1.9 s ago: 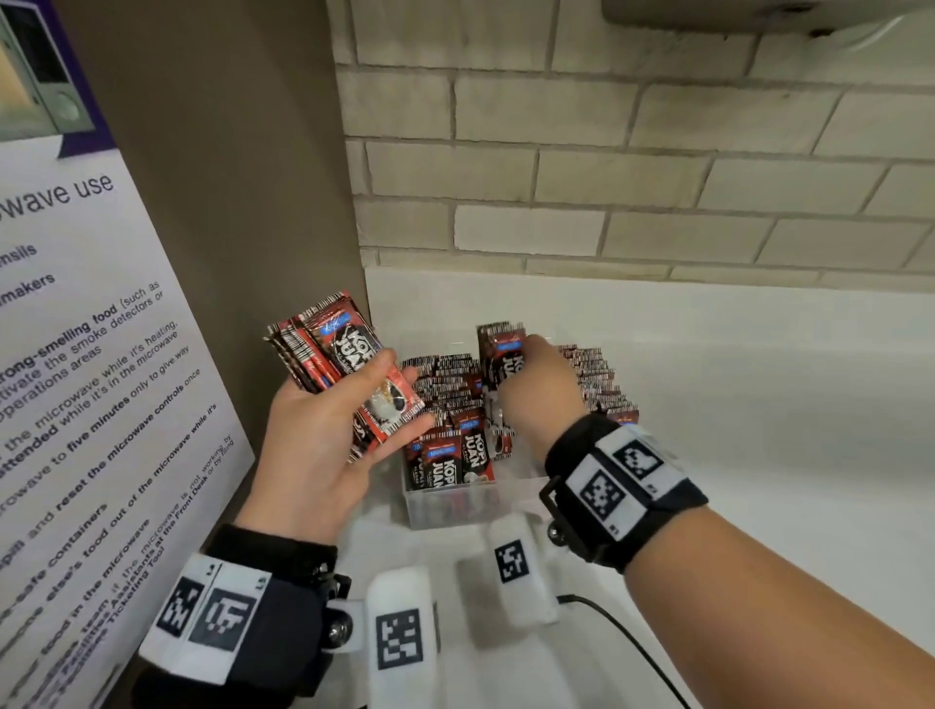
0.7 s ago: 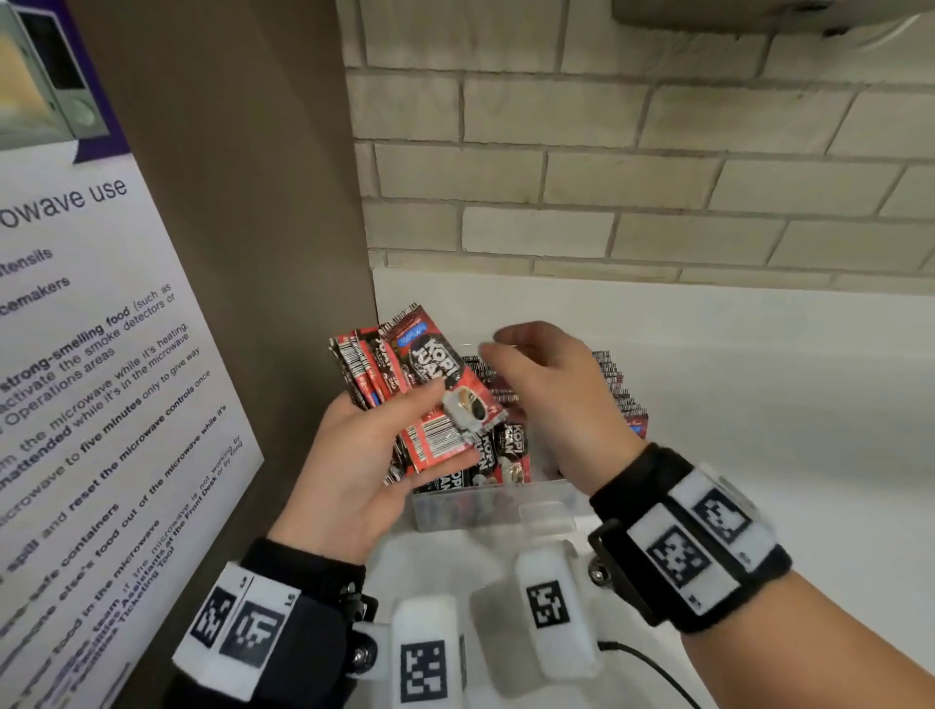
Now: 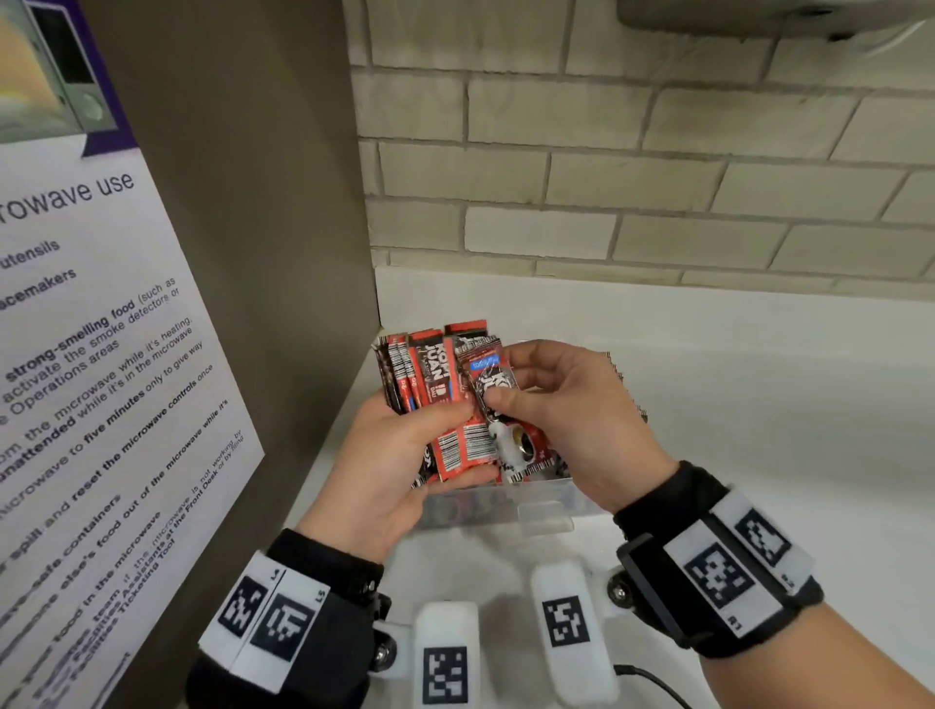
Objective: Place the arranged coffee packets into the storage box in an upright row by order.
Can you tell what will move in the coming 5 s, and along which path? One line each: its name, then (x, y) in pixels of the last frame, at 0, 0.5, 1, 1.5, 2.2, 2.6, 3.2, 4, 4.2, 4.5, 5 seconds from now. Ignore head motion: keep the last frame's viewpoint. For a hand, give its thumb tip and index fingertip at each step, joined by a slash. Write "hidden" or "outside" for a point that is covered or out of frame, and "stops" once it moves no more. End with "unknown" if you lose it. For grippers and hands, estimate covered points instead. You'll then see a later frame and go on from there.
bunch of red and black coffee packets: (431, 398) (440, 394) (427, 384) (407, 388) (375, 362) (383, 359) (403, 366) (347, 370) (349, 371) (353, 371) (395, 398)
few red and black coffee packets: (500, 403) (502, 394) (487, 387) (491, 347) (493, 358) (461, 401) (463, 396) (506, 400) (506, 402) (504, 408) (507, 427)
left hand: (477, 404)/(478, 378) (493, 396)/(491, 370) (486, 388)/(473, 357) (471, 354)/(471, 358) (456, 361)/(423, 357) (446, 351)/(454, 334) (463, 354)/(474, 333) (405, 340)/(383, 342) (392, 330)/(386, 338) (401, 337)/(392, 344) (423, 386)/(445, 364)
right hand: (484, 394)/(486, 366) (487, 385)/(485, 371) (467, 376)/(443, 367) (475, 349)/(462, 313) (475, 372)/(487, 333) (460, 391)/(478, 376) (454, 443)/(487, 403) (517, 416)/(511, 419) (522, 425)/(517, 422) (520, 437)/(534, 390) (517, 439)/(521, 438)

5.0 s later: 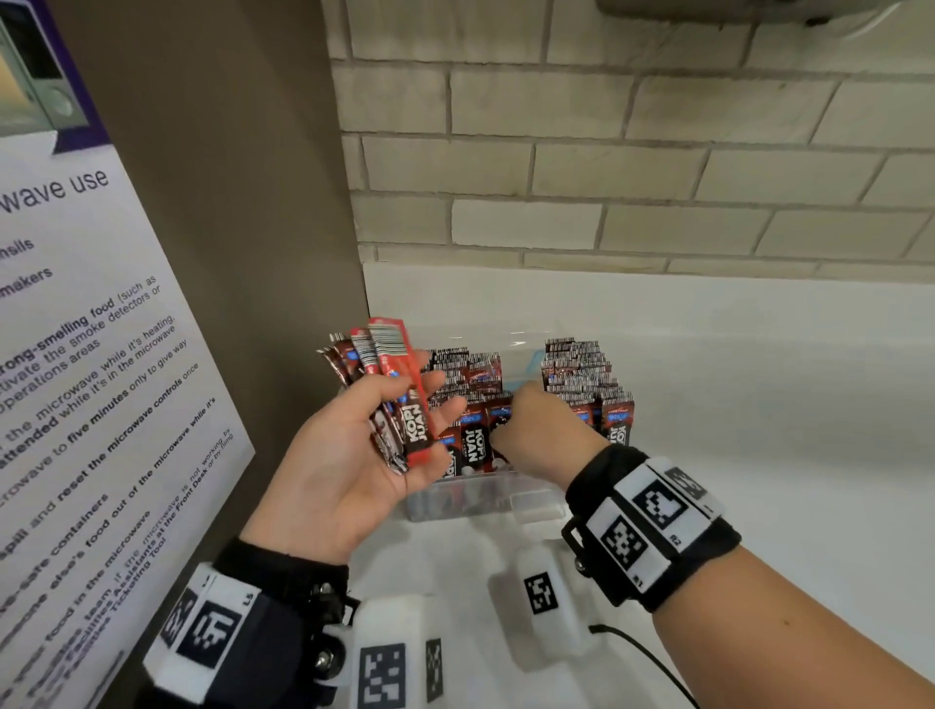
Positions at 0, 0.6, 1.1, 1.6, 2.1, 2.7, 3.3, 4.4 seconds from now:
bunch of red and black coffee packets: (384, 392) (417, 399) (415, 389) (356, 367) (391, 352) (356, 374) (407, 377) (447, 390)
few red and black coffee packets: (402, 387) (479, 393) (485, 396) (474, 376) (480, 351) (502, 419) (505, 424) (509, 434)
left hand: (412, 378)/(433, 357) (460, 384)/(485, 378) (472, 381)/(485, 372) (438, 355)/(406, 359) (476, 362)/(432, 358) (376, 341)/(385, 336) (417, 360)/(427, 357) (441, 390)/(437, 345)
right hand: (508, 430)/(512, 428) (483, 379)/(483, 361) (485, 382)/(471, 357) (480, 409)/(482, 396) (489, 381)/(473, 262) (532, 428)/(487, 374) (518, 418)/(490, 362) (518, 419)/(507, 397)

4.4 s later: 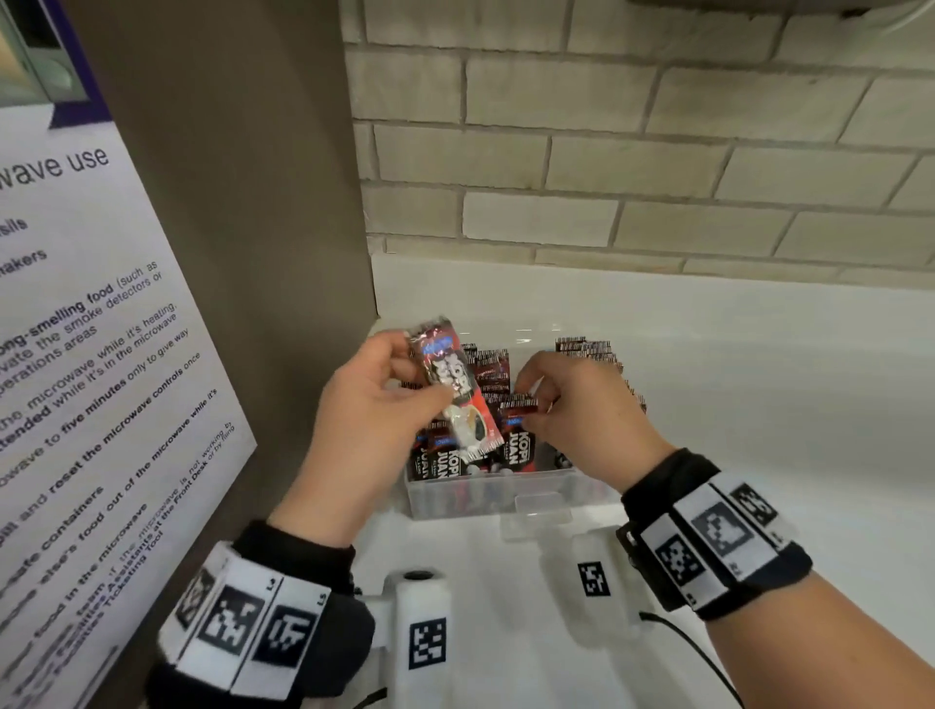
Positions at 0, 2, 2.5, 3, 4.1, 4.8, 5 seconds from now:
right hand: (526, 419)/(515, 396) (690, 336)/(650, 354) (682, 345)/(641, 363) (665, 344)/(630, 365) (633, 319)/(610, 345) (621, 318)/(575, 373) (605, 323)/(563, 373)

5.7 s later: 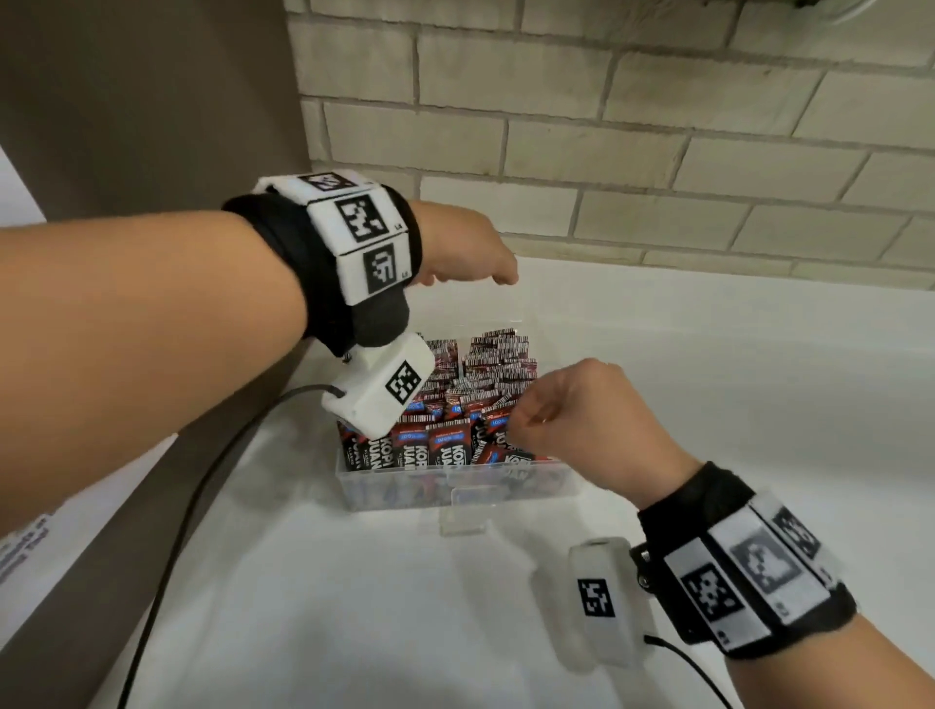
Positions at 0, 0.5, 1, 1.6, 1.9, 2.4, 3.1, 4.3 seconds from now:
rows of upright coffee packets: (453, 406) (438, 403) (447, 399) (444, 395) (445, 396) (446, 393) (444, 397) (435, 399)
left hand: (517, 272)/(499, 277) (352, 330)/(363, 309) (454, 458)/(382, 345) (457, 449)/(385, 333) (449, 446)/(395, 334) (447, 450)/(407, 330) (449, 448)/(343, 323) (452, 453)/(359, 322)
right hand: (516, 427)/(507, 432) (501, 429)/(474, 447) (544, 413)/(547, 417) (490, 455)/(513, 427) (482, 469)/(479, 437) (493, 461)/(475, 436) (478, 477)/(474, 434) (447, 343)/(454, 342)

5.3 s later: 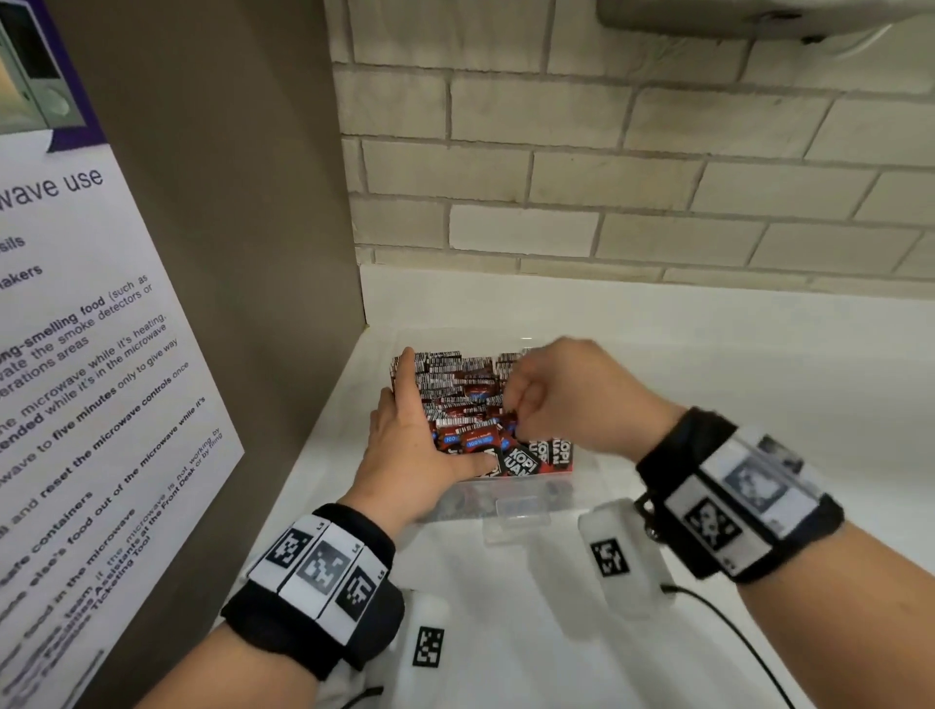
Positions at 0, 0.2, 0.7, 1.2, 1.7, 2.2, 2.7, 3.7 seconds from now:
clear plastic storage box: (508, 485) (508, 485) (508, 485) (508, 485) (508, 485) (498, 483) (481, 451) (480, 429)
rows of upright coffee packets: (482, 414) (479, 411) (482, 414) (484, 411) (483, 413) (483, 416) (475, 388) (471, 371)
left hand: (493, 461)/(405, 345) (494, 459)/(406, 342) (490, 469)/(372, 338) (491, 465)/(414, 404) (505, 452)/(378, 362) (482, 515)/(418, 434) (439, 463)/(421, 407) (482, 399)/(432, 384)
right hand: (524, 423)/(503, 409) (508, 432)/(471, 405) (530, 420)/(538, 376) (498, 455)/(521, 437) (510, 468)/(535, 434) (530, 508)/(566, 434) (504, 458)/(539, 419) (539, 439)/(565, 409)

